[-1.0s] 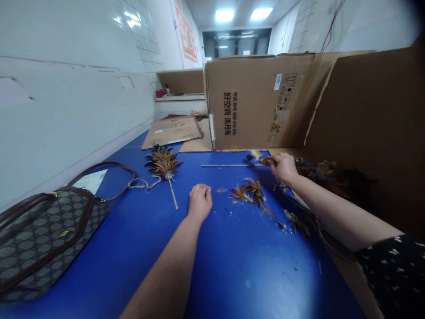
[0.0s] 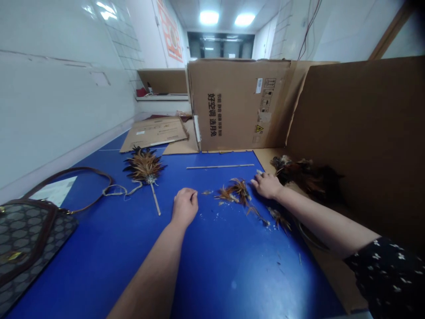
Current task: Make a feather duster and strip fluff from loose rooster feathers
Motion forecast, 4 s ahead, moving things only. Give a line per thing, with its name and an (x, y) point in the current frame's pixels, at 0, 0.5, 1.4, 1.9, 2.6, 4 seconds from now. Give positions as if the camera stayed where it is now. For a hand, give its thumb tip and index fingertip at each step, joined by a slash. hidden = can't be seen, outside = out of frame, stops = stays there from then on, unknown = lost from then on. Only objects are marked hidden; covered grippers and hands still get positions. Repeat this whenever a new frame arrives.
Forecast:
metal scissors: (307, 232) (307, 232) (310, 228) (316, 213) (317, 218) (317, 218)
bunch of orange-brown feathers: (228, 194) (228, 194) (228, 194) (228, 194) (225, 198) (198, 194)
left hand: (196, 193)/(198, 194) (196, 193)/(198, 194) (197, 195)/(197, 196) (196, 195)/(198, 196) (232, 210)/(236, 206) (201, 193)/(199, 193)
right hand: (251, 180)/(256, 177) (261, 186)/(258, 178) (301, 219)/(297, 213) (291, 212)/(288, 212) (250, 214)/(245, 214) (252, 203)/(247, 204)

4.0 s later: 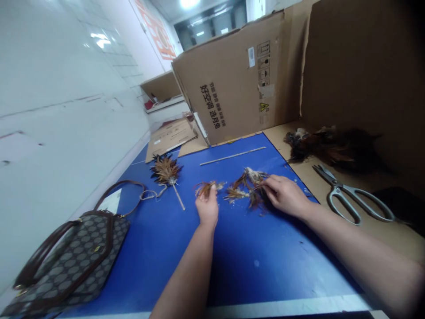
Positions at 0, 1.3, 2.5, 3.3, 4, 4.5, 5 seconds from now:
bunch of orange-brown feathers: (209, 188) (209, 181) (190, 196) (189, 204) stops
bunch of brown feathers with pale fluff: (252, 186) (265, 187) stops
small reddish-brown feather tuft: hidden hidden hidden (258, 175) (191, 200) (194, 201) hidden
left hand: (213, 186)/(213, 187) (211, 178)/(212, 179) (201, 197)/(191, 185) (257, 175)/(254, 175) (193, 197)/(189, 189) (189, 202)/(186, 200) (278, 195)/(280, 195)
right hand: (264, 188)/(260, 189) (278, 172)/(274, 170) (277, 169)/(275, 169) (291, 162)/(286, 164) (285, 164)/(283, 166) (284, 164)/(282, 166) (303, 157)/(294, 159)

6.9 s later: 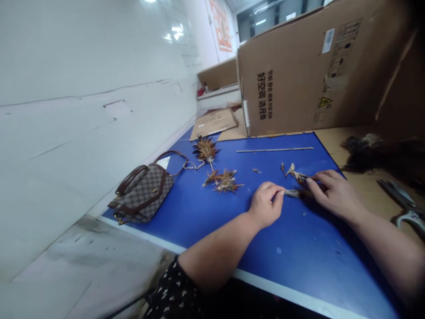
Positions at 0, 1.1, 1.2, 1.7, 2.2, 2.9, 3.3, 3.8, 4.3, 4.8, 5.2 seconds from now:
bunch of brown feathers with pale fluff: (300, 183) (299, 183) (299, 182) (300, 184) (300, 184) (296, 184) (304, 190) (352, 209) (316, 203) (323, 197) (303, 202)
reddish-brown feather: (287, 192) (237, 168) (237, 169) (238, 171) (229, 176) hidden hidden hidden hidden hidden hidden
left hand: (283, 194)/(287, 193) (233, 173)/(233, 173) (235, 172)/(235, 174) (236, 172)/(234, 174) (228, 180)/(229, 182) (261, 179)/(255, 169) (298, 169)/(286, 159) (356, 228)/(367, 214) (417, 294)/outside (333, 209)/(335, 191) (275, 179)/(278, 186)
right hand: (310, 181)/(311, 183) (321, 181)/(313, 175) (319, 182)/(312, 175) (317, 183)/(310, 178) (318, 182)/(310, 178) (305, 185)/(298, 182) (361, 166)/(356, 160) (391, 161)/(381, 156) outside/(413, 157) (358, 170)/(349, 168) (330, 189)/(328, 192)

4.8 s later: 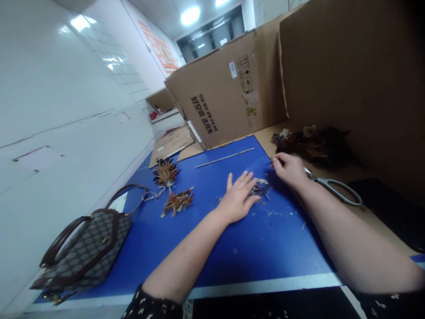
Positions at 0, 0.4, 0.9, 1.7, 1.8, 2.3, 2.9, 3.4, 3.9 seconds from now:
bunch of brown feathers with pale fluff: (260, 188) (251, 196) (241, 199) (237, 199) stops
left hand: (260, 197)/(260, 182) (214, 188)/(220, 193) (230, 202)/(233, 189) (226, 194)/(230, 198) stops
right hand: (273, 160)/(270, 160) (265, 179)/(265, 182) (236, 197)/(233, 200) (232, 193)/(231, 188) (230, 195)/(230, 192) (230, 195)/(232, 195) stops

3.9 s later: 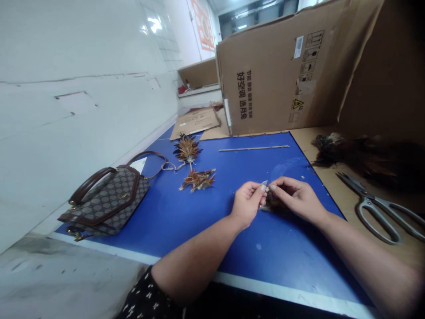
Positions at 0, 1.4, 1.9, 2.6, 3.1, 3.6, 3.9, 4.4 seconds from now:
left hand: (267, 186)/(263, 190) (268, 187)/(264, 192) (270, 189)/(267, 194) (268, 192)/(272, 186) (267, 187)/(267, 194) (267, 188)/(267, 194) (256, 181)/(257, 185) (255, 180)/(257, 184)
right hand: (271, 188)/(270, 190) (273, 185)/(271, 183) (272, 188)/(269, 190) (273, 190)/(269, 192) (274, 187)/(265, 178) (271, 191)/(261, 185) (274, 186)/(278, 192) (273, 188)/(274, 190)

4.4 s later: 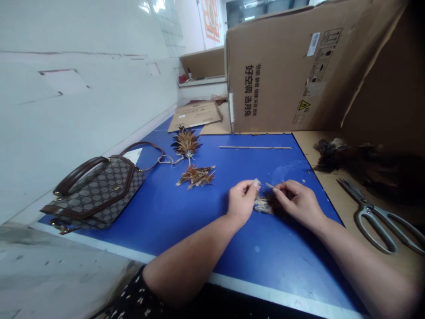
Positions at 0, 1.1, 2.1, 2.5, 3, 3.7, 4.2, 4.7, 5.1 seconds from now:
bunch of brown feathers with pale fluff: (263, 198) (270, 197) (261, 198) (259, 197) (270, 194) (272, 194) (270, 195) (275, 206) (275, 206)
left hand: (258, 182)/(259, 186) (271, 192)/(273, 191) (257, 178)/(256, 182) (252, 177)/(253, 179) (270, 190)/(268, 194) (270, 190)/(272, 191) (268, 188)/(269, 188) (275, 196)/(278, 199) (274, 195)/(276, 198)
right hand: (275, 191)/(275, 193) (272, 194)/(271, 200) (272, 197)/(268, 197) (268, 201)/(268, 204) (275, 189)/(274, 185) (272, 193)/(274, 185) (270, 194)/(271, 198) (275, 199)/(273, 206) (274, 199)/(274, 208)

